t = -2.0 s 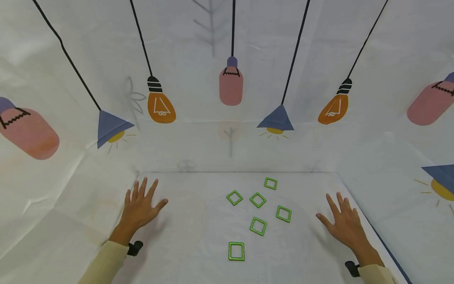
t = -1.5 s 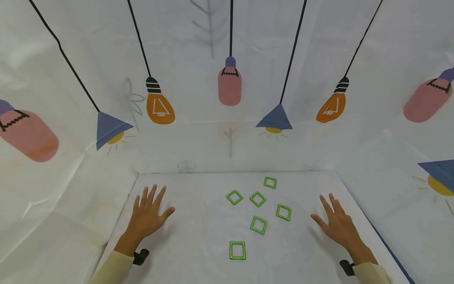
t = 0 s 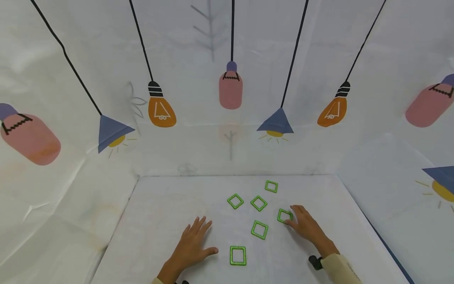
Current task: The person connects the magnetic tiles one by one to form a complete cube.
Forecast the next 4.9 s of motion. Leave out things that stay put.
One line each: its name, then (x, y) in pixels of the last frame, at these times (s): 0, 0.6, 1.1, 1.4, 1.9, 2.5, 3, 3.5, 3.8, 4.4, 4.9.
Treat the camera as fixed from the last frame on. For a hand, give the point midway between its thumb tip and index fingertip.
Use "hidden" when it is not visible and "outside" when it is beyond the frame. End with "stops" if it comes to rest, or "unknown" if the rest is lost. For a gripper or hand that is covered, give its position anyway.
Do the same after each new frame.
green square magnetic tile: (285, 216) (285, 216) (285, 216) (285, 216) (285, 216) (287, 216) (284, 214) (270, 218) (260, 224) (245, 233) (238, 242)
left hand: (214, 239) (226, 251) (232, 258) stops
right hand: (291, 218) (288, 218) (286, 221) (286, 221) (286, 220) (288, 218) (289, 223) (275, 227) (263, 234) (249, 243) (242, 251)

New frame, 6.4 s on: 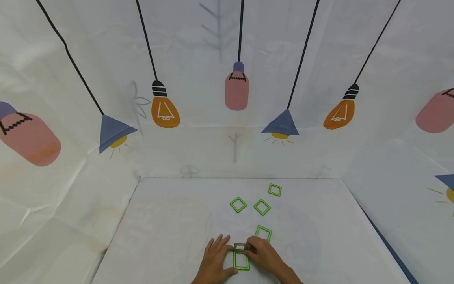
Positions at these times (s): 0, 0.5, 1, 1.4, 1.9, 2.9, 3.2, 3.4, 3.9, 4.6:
left hand: (236, 265) (237, 264) (238, 254) stops
right hand: (245, 256) (244, 256) (245, 255) (244, 255) (255, 244) (266, 237) (266, 238) (266, 235) (266, 240) (260, 248)

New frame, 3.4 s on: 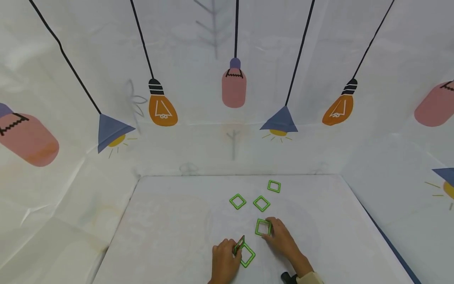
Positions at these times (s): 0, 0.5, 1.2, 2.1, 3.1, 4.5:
green square magnetic tile: (239, 244) (239, 244) (239, 244) (240, 245) (240, 246) (237, 257)
green square magnetic tile: (263, 227) (264, 229) (256, 236) (252, 244) (250, 242) (244, 246)
right hand: (266, 232) (266, 236) (259, 245) (254, 253) (250, 252) (267, 229)

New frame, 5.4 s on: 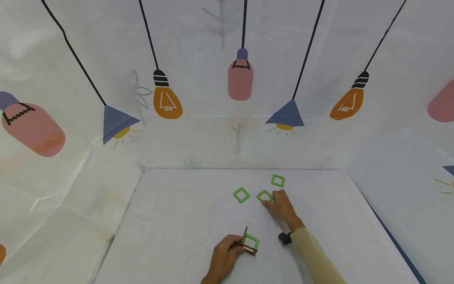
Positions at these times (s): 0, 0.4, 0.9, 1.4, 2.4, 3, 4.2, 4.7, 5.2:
green square magnetic tile: (248, 249) (252, 252) (252, 252) (252, 252) (252, 254) (253, 254) (257, 254) stops
green square magnetic tile: (245, 237) (243, 241) (243, 242) (243, 241) (243, 243) (244, 243) (246, 250) stops
green square magnetic tile: (265, 197) (264, 197) (264, 208) (257, 226) (253, 236) (253, 235) (251, 238) (248, 241) (247, 240)
right hand: (270, 202) (268, 201) (266, 217) (257, 234) (253, 243) stops

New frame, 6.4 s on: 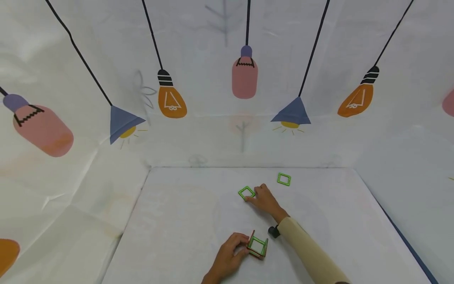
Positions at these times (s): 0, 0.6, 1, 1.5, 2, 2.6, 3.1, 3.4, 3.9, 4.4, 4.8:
green square magnetic tile: (247, 193) (249, 194) (255, 203) (261, 220) (258, 228) (257, 233) stops
right hand: (251, 199) (251, 197) (258, 203) (266, 222) (264, 230) (263, 235) (263, 239) (263, 240) (263, 239) (263, 238) (271, 229)

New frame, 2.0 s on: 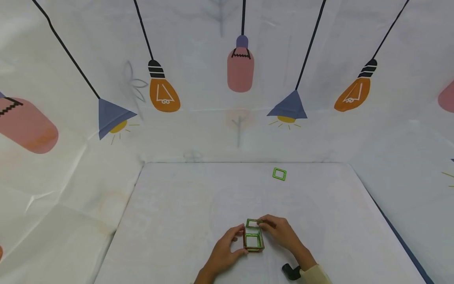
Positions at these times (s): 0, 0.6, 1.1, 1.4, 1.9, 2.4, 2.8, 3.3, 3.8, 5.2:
green square magnetic tile: (254, 224) (252, 230) (252, 232) (253, 233) (253, 233) (252, 232) (251, 232) (251, 232) (251, 233) (250, 237)
right hand: (260, 226) (258, 231) (259, 235) (258, 236) (258, 235) (259, 234) (267, 225) (285, 193) (287, 180) (280, 183)

